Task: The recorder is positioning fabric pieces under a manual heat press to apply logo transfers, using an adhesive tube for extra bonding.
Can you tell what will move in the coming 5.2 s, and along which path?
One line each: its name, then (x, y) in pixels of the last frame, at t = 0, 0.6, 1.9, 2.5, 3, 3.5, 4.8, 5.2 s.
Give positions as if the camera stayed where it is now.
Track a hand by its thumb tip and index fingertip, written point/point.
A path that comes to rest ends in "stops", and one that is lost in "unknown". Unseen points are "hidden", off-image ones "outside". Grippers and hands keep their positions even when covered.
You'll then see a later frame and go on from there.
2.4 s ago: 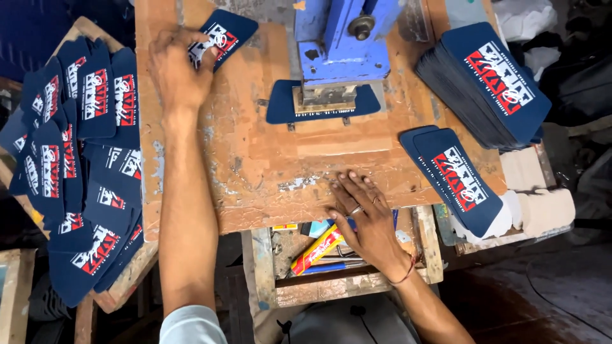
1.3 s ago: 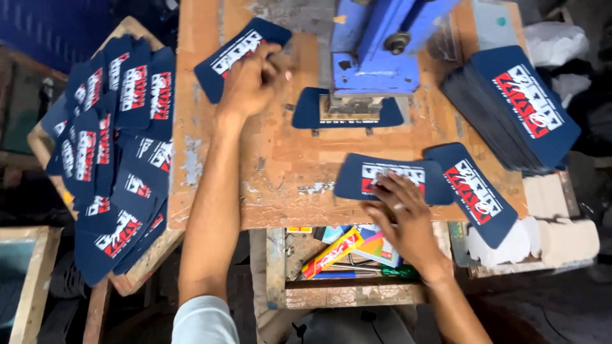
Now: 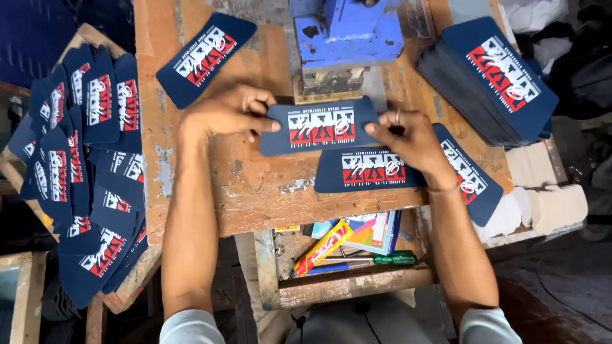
navy fabric piece with red and white logo: (320, 127) (322, 143) (165, 46) (181, 38) (205, 53) (206, 55) (197, 53) (197, 53)
left hand: (277, 123)/(276, 113) (283, 148)/(297, 131) (146, 47)/(142, 33) (153, 57)/(150, 43) (176, 61)/(158, 43) (178, 65)/(152, 42) (285, 139)/(284, 126) (283, 134)/(277, 112)
right hand: (369, 128)/(376, 133) (371, 144)/(374, 135) (364, 141)/(365, 132) (350, 134)/(347, 120) (352, 131)/(349, 121) (352, 132)/(350, 122) (350, 130)/(350, 120) (344, 221)/(343, 179)

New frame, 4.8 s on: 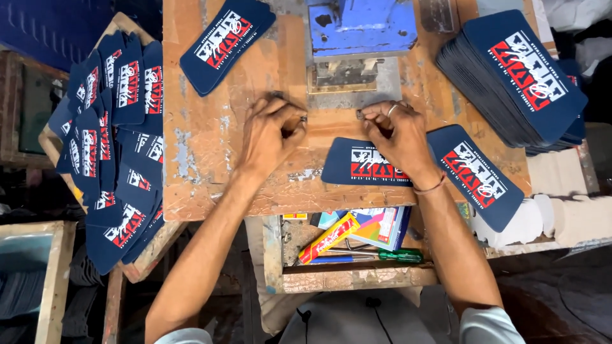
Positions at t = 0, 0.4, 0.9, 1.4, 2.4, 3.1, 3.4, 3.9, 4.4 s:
navy fabric piece with red and white logo: (378, 163) (380, 162) (346, 87) (341, 88) (346, 90) (346, 90) (346, 90) (353, 78) (250, 41)
navy fabric piece with red and white logo: (474, 176) (474, 176) (474, 176) (474, 176) (474, 176) (393, 160) (401, 162) (403, 167) (403, 167)
left hand: (301, 128)/(301, 115) (299, 123)/(295, 101) (269, 38)/(267, 24) (300, 86)/(294, 59) (258, 54)/(235, 15) (255, 45)/(225, 12) (293, 72)/(281, 64) (307, 62)/(304, 53) (215, 22)/(219, 15)
right hand: (367, 123)/(367, 113) (354, 214)/(356, 171) (345, 125)/(327, 101) (311, 144)/(320, 102) (388, 195)/(388, 170) (377, 169)/(377, 157) (379, 164)/(381, 160) stops

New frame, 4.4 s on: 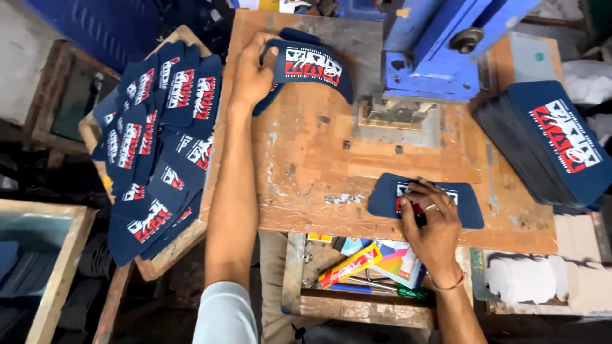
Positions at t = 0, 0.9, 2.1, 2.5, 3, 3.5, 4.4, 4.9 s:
navy fabric piece with red and white logo: (310, 68) (313, 65) (312, 65) (306, 66) (308, 65) (308, 67) (307, 67) (304, 80)
left hand: (275, 47)/(279, 41) (271, 52)/(277, 43) (273, 51)/(277, 42) (269, 52)/(273, 42) (269, 52)/(275, 42) (268, 54)/(273, 45) (273, 60)/(275, 42) (284, 35)/(270, 16)
right hand: (405, 199)/(408, 196) (411, 198)/(413, 195) (355, 160)/(354, 138) (347, 151)/(345, 139) (348, 149)/(347, 139) (347, 150)/(345, 141) (402, 157)/(401, 144) (406, 161)/(406, 147)

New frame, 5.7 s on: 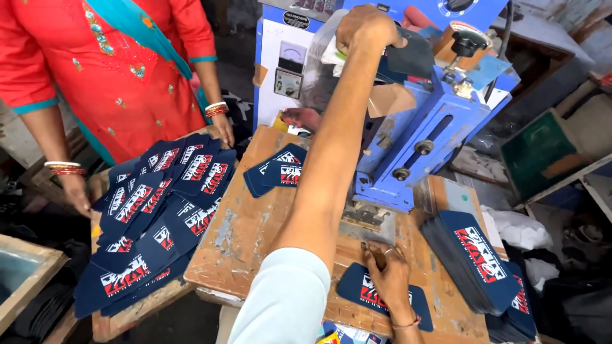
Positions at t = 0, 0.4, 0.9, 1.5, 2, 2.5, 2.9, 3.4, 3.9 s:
navy fabric piece with red and white logo: (292, 175) (292, 175) (292, 175) (292, 175) (292, 175) (292, 175) (292, 175) (298, 168) (283, 164)
navy fabric piece with red and white logo: (384, 296) (384, 296) (384, 296) (384, 296) (384, 296) (384, 296) (381, 287) (356, 217) (345, 220)
bundle of navy fabric pieces with numbered grey card: (405, 57) (392, 46) (220, 145) (204, 145) (202, 115) (202, 116) (192, 122) stops
left hand: (403, 45)/(373, 33) (392, 27)/(373, 17) (236, 146)/(235, 136) (214, 150)/(217, 141) (210, 123)/(202, 113) (202, 119)/(192, 106) (256, 129)/(242, 117) (299, 186)/(294, 156) (306, 213)/(308, 184)
right hand: (369, 253)/(371, 243) (373, 253)/(374, 245) (286, 198)/(268, 172) (431, 4)/(439, 27) (378, 216)/(371, 187) (388, 295)/(393, 287) (360, 306)/(369, 290) (316, 245)/(334, 219) (302, 251)/(317, 224)

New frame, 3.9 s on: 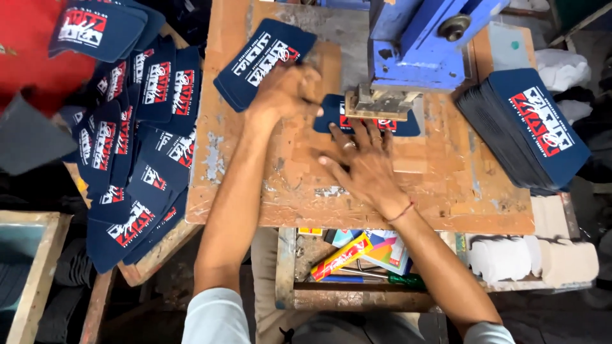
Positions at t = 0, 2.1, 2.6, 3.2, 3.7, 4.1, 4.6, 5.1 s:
navy fabric piece with red and white logo: (367, 116) (378, 122) (378, 122) (378, 122) (378, 122) (392, 127) (307, 76) (288, 72)
navy fabric piece with red and white logo: (540, 122) (540, 122) (558, 126) (419, 184) (411, 207) stops
right hand: (321, 162)/(334, 127) (371, 201)/(372, 183) (529, 154)/(574, 129) (465, 211)/(467, 199) (402, 207)/(410, 196) stops

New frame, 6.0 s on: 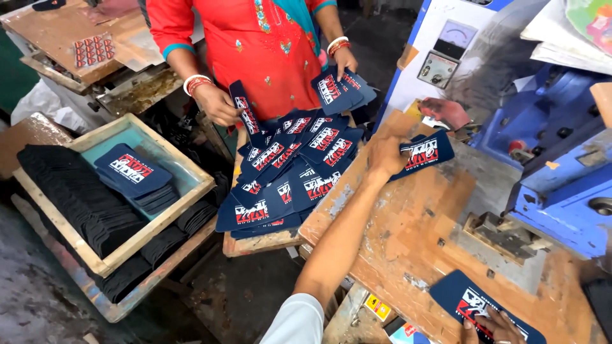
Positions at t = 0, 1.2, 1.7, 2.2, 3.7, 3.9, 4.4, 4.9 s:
navy fabric piece with red and white logo: (417, 156) (406, 145) stops
navy fabric piece with red and white logo: (483, 312) (483, 312) (496, 287) (480, 226) (479, 230) (479, 230) (479, 228) (459, 187)
navy fabric piece with red and white logo: hidden hidden hidden hidden outside (477, 306) (475, 302) (485, 307)
navy fabric piece with red and white logo: hidden hidden hidden hidden (595, 334) (579, 329) stops
left hand: (408, 155)/(410, 143) (405, 169)/(403, 140) (399, 153)/(399, 126) (423, 206)/(428, 191) (394, 160)/(390, 138) (416, 158)/(414, 135) (439, 203)/(439, 196) (439, 177)/(449, 168)
right hand: (465, 322)/(476, 314) (459, 316)/(470, 312) (427, 309)/(459, 285) (417, 246)/(439, 226) outside/(602, 338) (460, 324)/(483, 305) (466, 300)/(478, 296) (424, 315)/(460, 292)

